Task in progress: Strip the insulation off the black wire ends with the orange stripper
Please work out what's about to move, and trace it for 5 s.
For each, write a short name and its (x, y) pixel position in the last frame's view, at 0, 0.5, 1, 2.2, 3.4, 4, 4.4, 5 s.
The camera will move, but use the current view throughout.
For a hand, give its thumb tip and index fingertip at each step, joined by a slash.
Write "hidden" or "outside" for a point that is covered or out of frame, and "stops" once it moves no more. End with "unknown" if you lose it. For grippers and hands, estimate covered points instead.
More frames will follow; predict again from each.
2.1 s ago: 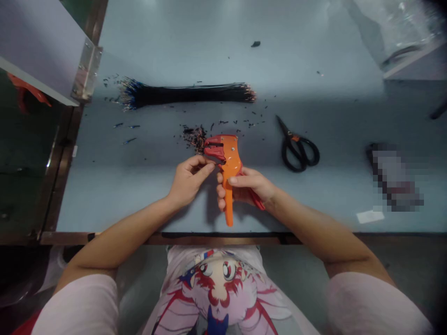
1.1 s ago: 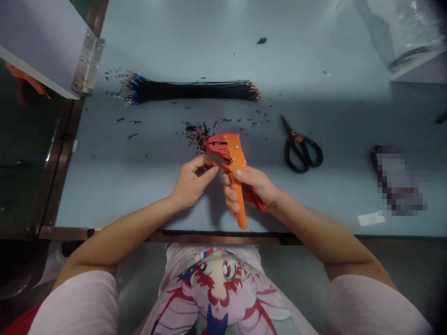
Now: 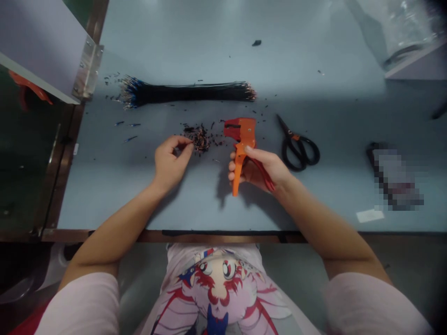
orange wire stripper: (244, 143) (234, 154) (233, 160) (231, 157) (261, 158) (247, 165) (239, 168) (240, 169)
short black wire pieces: (191, 144) (183, 136) (195, 149) (198, 152) (190, 140) (201, 164) (207, 167) (208, 166)
left hand: (192, 145)/(192, 145) (185, 135)/(183, 140) (193, 151)/(195, 153) (191, 154)/(194, 155) (189, 142)/(189, 142) (200, 164)/(195, 174) (204, 169)/(201, 178) (204, 169)/(200, 179)
right hand: (241, 146)/(234, 156) (225, 175)/(225, 172) (224, 182)/(223, 180) (227, 161)/(230, 175) (254, 180)/(249, 175) (241, 189)/(238, 183) (234, 194)/(232, 191) (234, 195)/(233, 192)

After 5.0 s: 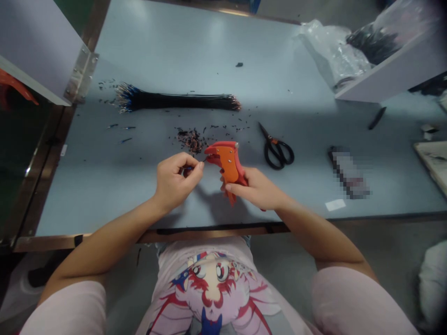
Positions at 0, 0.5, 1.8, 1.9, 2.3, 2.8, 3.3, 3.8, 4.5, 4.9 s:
orange wire stripper: (231, 165) (228, 165) (221, 160) (222, 160) (219, 165) (220, 164) (227, 157) (225, 160) (238, 147) (227, 160)
short black wire pieces: (204, 162) (203, 161) (198, 155) (198, 155) (199, 160) (196, 162) (193, 150) (196, 152) (198, 155) (196, 151)
left hand: (201, 164)/(197, 173) (201, 164)/(198, 172) (195, 159)/(196, 162) (196, 160)/(196, 164) (199, 161)/(197, 167) (196, 161)/(195, 166) (190, 153)/(192, 154) (192, 155)/(196, 154) (195, 160)/(197, 161) (192, 156)/(195, 155)
right hand: (227, 188)/(226, 186) (225, 188)/(224, 187) (217, 178)/(216, 175) (217, 180)/(216, 176) (215, 187)/(217, 183) (216, 186)/(217, 184) (221, 176)/(219, 173) (220, 179)/(216, 177) (224, 169)/(222, 163) (222, 185)/(218, 177)

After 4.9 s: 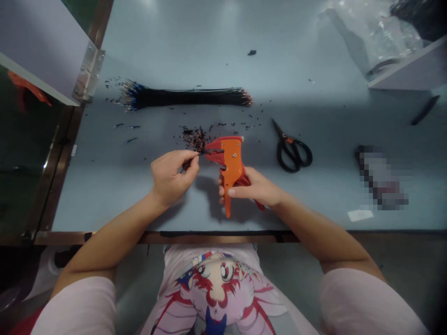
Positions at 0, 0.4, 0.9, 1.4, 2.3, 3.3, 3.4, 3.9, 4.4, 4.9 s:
left hand: (195, 159)/(198, 158) (199, 161)/(202, 160) (199, 161)/(202, 159) (197, 159)/(200, 158) (192, 151)/(195, 150) (199, 157)/(201, 159) (197, 156)/(200, 159) (199, 157)/(201, 158) (199, 157)/(201, 159) (198, 159)/(200, 164)
right hand: (227, 193)/(223, 183) (227, 193)/(224, 189) (227, 191)/(225, 188) (219, 178)/(227, 187) (226, 179)/(224, 179) (225, 188)/(221, 184) (225, 187)/(221, 184) (226, 186)/(222, 186) (226, 181)/(225, 187) (224, 172)/(226, 185)

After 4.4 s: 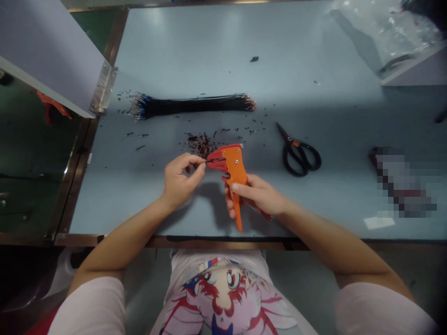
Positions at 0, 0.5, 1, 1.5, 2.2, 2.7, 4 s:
orange wire stripper: (236, 172) (234, 170) (247, 154) (250, 165) (250, 172) (243, 179) (241, 178)
short black wire pieces: (206, 162) (204, 162) (191, 149) (192, 151) (206, 171) (211, 178) (209, 176)
left hand: (203, 164)/(205, 165) (202, 165)/(204, 170) (191, 150)/(191, 152) (193, 151)/(195, 153) (202, 177)/(205, 175) (207, 181)/(205, 189) (204, 180)/(203, 187)
right hand: (229, 187)/(228, 193) (227, 177)/(229, 191) (242, 168)/(246, 172) (248, 171)/(243, 176) (239, 199)/(235, 190) (234, 202)/(231, 192) (233, 201)/(230, 193)

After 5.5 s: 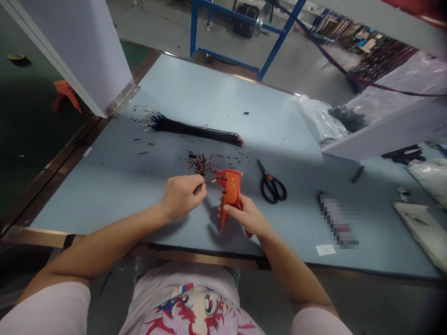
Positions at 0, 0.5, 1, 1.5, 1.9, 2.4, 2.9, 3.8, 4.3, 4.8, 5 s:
orange wire stripper: (232, 192) (229, 194) (227, 197) (234, 191) (216, 168) (229, 178) (229, 188) (237, 180) (230, 190) stops
short black wire pieces: (206, 183) (206, 183) (206, 187) (195, 177) (189, 158) (193, 163) (206, 175) (204, 175) (214, 190) stops
left hand: (202, 185)/(200, 191) (201, 185)/(201, 190) (201, 191)/(197, 197) (194, 179)/(193, 182) (190, 160)/(190, 161) (195, 165)/(193, 166) (204, 178)/(204, 178) (201, 178)/(202, 179) (212, 191)/(212, 194) (214, 193)/(214, 197) (214, 193)/(216, 197)
right hand: (222, 206)/(222, 201) (220, 212)/(219, 204) (220, 216)/(217, 210) (225, 205)/(224, 200) (213, 178)/(210, 175) (221, 197)/(218, 189) (228, 203)/(217, 199) (228, 190)/(222, 191) (226, 204)/(218, 204) (225, 202)/(221, 205) (224, 202)/(221, 206)

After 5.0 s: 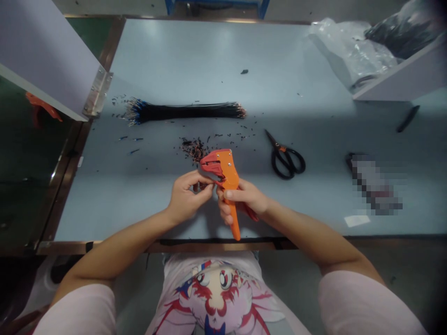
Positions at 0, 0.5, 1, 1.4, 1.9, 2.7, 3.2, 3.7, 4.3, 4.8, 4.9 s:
orange wire stripper: (228, 177) (228, 177) (229, 166) (232, 164) (236, 163) (230, 172) (239, 166) (231, 175) (233, 181) stops
short black wire pieces: (213, 183) (212, 185) (208, 172) (214, 174) (214, 178) (216, 196) (215, 204) (197, 161) (205, 168) stops
left hand: (212, 184)/(215, 188) (211, 186)/(217, 186) (208, 175)/(208, 175) (210, 178)/(214, 176) (211, 185)/(213, 180) (217, 197)/(217, 198) (211, 207)/(213, 201) (196, 163)/(193, 163) (203, 170)/(200, 173) stops
right hand: (223, 194)/(223, 198) (221, 194)/(224, 200) (223, 166)/(223, 180) (222, 177)/(221, 176) (220, 184)/(221, 176) (219, 196)/(220, 188) (222, 186)/(225, 178) (223, 197)/(222, 192) (225, 203)/(222, 199) (224, 200)/(227, 203) (223, 201)/(228, 205)

